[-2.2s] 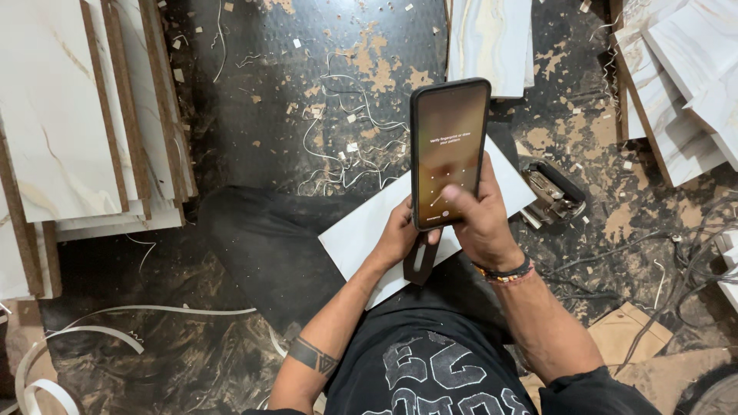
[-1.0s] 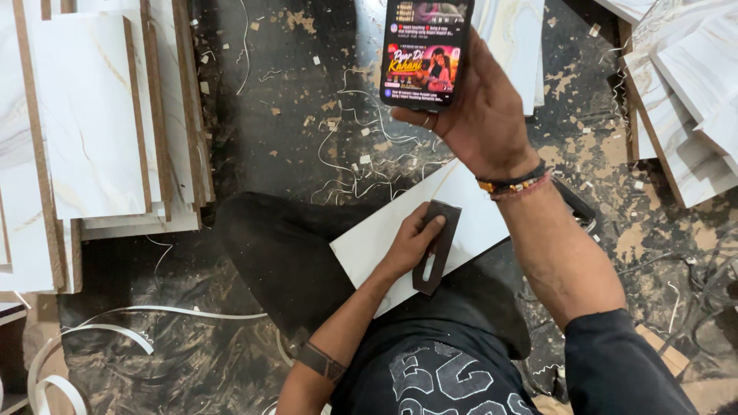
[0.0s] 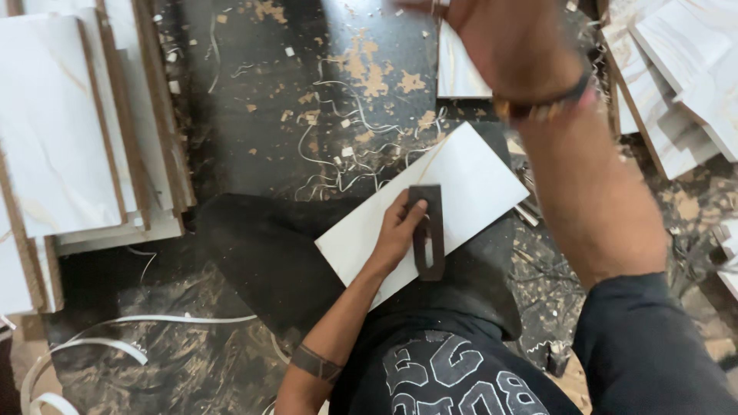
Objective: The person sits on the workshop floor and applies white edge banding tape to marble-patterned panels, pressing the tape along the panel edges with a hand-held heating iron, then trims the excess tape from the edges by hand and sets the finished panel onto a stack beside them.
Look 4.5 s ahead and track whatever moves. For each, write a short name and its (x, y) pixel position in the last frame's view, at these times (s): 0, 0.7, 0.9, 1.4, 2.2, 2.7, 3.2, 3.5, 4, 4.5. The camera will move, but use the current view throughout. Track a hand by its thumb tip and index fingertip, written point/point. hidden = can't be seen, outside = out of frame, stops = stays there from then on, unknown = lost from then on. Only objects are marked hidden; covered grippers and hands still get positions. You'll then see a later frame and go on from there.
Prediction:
dark slotted metal scraper blade: (428, 232) (523, 236) (536, 237) (535, 230) (490, 123) (609, 159) (608, 198) (480, 121) (429, 89) (500, 92)
white marble panel with thin gold vein: (420, 217) (426, 214) (425, 217) (426, 217) (424, 217) (438, 236) (428, 219) (445, 220) (460, 229) (473, 241)
left hand: (424, 203)/(429, 199) (441, 196)/(442, 178) (419, 182)/(406, 163) (421, 189)/(408, 168) (424, 186)/(410, 170) (460, 208)/(454, 186) (371, 199)/(342, 164) (392, 199)/(360, 158) (404, 202)/(376, 162) (410, 212)/(386, 176)

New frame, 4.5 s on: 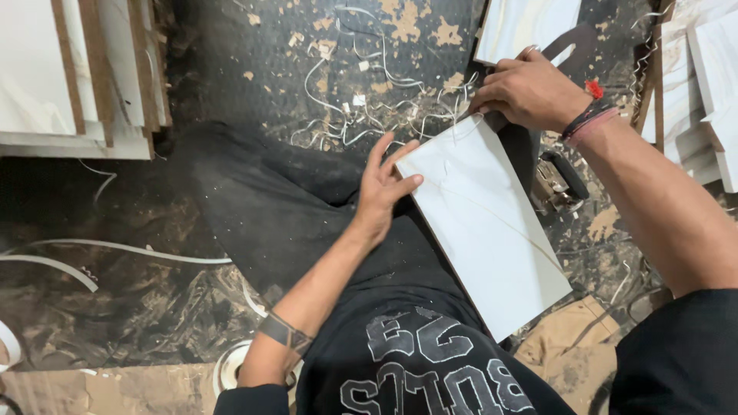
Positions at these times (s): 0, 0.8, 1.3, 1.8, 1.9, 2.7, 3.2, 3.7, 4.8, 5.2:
dark slotted metal scraper blade: (547, 67) (514, 79) (568, 123) (529, 117) (528, 116) (519, 89) (591, 44) outside (516, 123) (580, 170)
white marble panel with thin gold vein: (484, 225) (486, 221) (455, 183) (23, 22) (9, 24) outside outside stops
marble panel with cream and grey bands: (525, 25) (525, 25) (525, 25) (525, 25) (525, 25) (525, 25) outside outside (496, 79) hidden
left hand: (422, 181)/(401, 135) (434, 167)/(424, 140) (358, 134)/(367, 142) (80, 96)/(86, 90) (50, 98)/(65, 91) (13, 124)/(36, 140) (188, 131)/(173, 127) (325, 135)/(317, 117) (419, 58)/(406, 0) (518, 107)/(505, 73)
right hand: (484, 109)/(476, 104) (468, 63)/(458, 62) (570, 90)/(558, 89) (542, 90)/(527, 90) (541, 88)/(526, 90) (516, 51)/(516, 64) (547, 52)/(583, 68) outside (492, 123)/(488, 100) (554, 168)/(582, 151)

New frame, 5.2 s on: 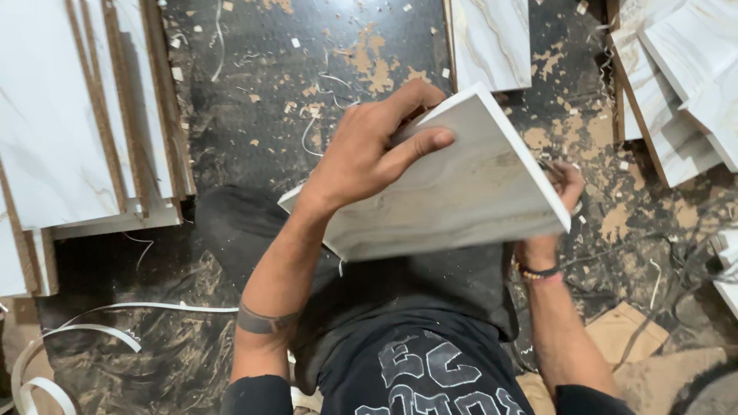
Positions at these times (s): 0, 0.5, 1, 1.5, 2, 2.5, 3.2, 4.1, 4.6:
dark slotted metal scraper blade: (553, 179) (537, 258) (526, 270) (524, 265) (521, 243) (577, 201) (569, 208) (580, 210) (582, 214)
marble panel with cream and grey bands: (432, 184) (445, 173) (421, 221) (421, 218) (420, 220) (415, 219) (426, 226) (427, 233) (431, 234)
left hand: (448, 135)/(436, 111) (491, 111)/(478, 102) (452, 171)/(437, 149) (464, 189)/(444, 150) (466, 189)/(448, 149) (465, 186)/(447, 146) (482, 205)/(470, 163) (500, 220)/(494, 177) (347, 213)/(319, 187)
right hand: (529, 181)/(552, 161) (559, 219)/(551, 220) (531, 236)/(534, 230) (527, 237)/(528, 229) (522, 224)/(523, 214) (514, 187)/(511, 184) (514, 180)/(512, 180) (529, 188)/(526, 177) (542, 187)/(540, 182)

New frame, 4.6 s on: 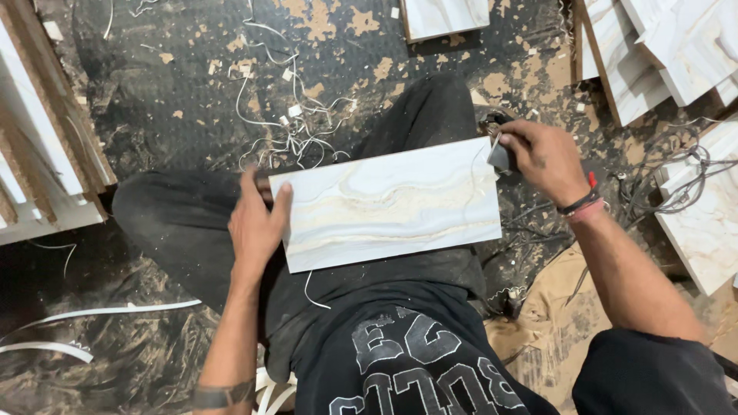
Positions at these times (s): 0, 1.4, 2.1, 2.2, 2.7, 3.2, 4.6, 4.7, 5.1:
dark slotted metal scraper blade: (542, 165) (409, 88) (400, 47) (384, 33) (420, 25) (424, 50) (372, 140) (391, 131) (487, 120)
marble panel with cream and grey bands: (389, 204) (410, 205) (409, 203) (409, 203) (409, 199) (410, 198) (403, 208) (405, 209) (403, 172)
left hand: (296, 187)/(259, 160) (367, 173)/(334, 126) (358, 218)/(340, 175) (357, 215)/(340, 173) (361, 207)/(345, 164) (364, 205)/(348, 162) (291, 180)/(332, 145) (318, 161)/(345, 141) (331, 144)/(337, 138)
right hand: (502, 139)/(499, 133) (359, 123)/(358, 123) (357, 101)/(350, 104) (357, 105)/(350, 106) (373, 83)/(366, 88) (376, 92)/(368, 96) (338, 161)/(327, 159) (369, 110)/(360, 111) (492, 84)/(483, 85)

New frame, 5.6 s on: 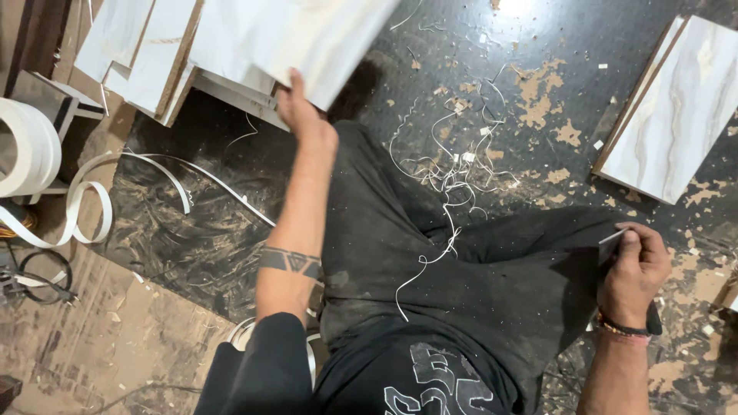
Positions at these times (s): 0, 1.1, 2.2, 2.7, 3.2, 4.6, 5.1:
dark slotted metal scraper blade: (611, 251) (628, 207) outside (665, 332) (587, 361) (694, 268) (702, 274)
marble panel with cream and grey bands: (329, 29) (278, 62) stops
marble panel with grey-brown veins: (675, 110) (680, 128) (664, 196) (510, 263) (511, 265) stops
left hand: (292, 67)/(294, 64) (434, 222)/(434, 207) (520, 212)/(543, 186) (509, 238)/(509, 211) (530, 243)/(535, 212) (533, 245)/(539, 212) (536, 249)/(543, 217)
right hand: (631, 233)/(621, 232) (654, 178)/(633, 184) outside (698, 308)/(709, 308) (638, 344)/(616, 328) (632, 224)/(628, 222) (643, 228)/(638, 224)

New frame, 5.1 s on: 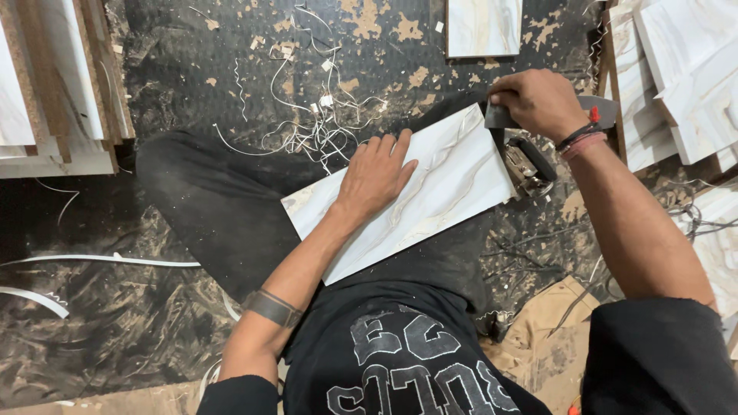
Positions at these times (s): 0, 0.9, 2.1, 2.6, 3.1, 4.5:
dark slotted metal scraper blade: (551, 113) (586, 159) (426, 77) (422, 43) (376, 83) (398, 123)
marble panel with grey-brown veins: (401, 193) (409, 202) (438, 196) (436, 193) (444, 202) (442, 190)
left hand: (414, 164)/(405, 131) (420, 178)/(420, 138) (382, 177)/(350, 128) (373, 223)/(362, 162) (376, 209)/(365, 154) (298, 164)/(359, 137)
right hand: (493, 95)/(489, 93) (525, 159)/(518, 153) (373, 113)/(367, 117) (373, 102)/(367, 108) (371, 153)/(355, 154) (366, 184)/(347, 181)

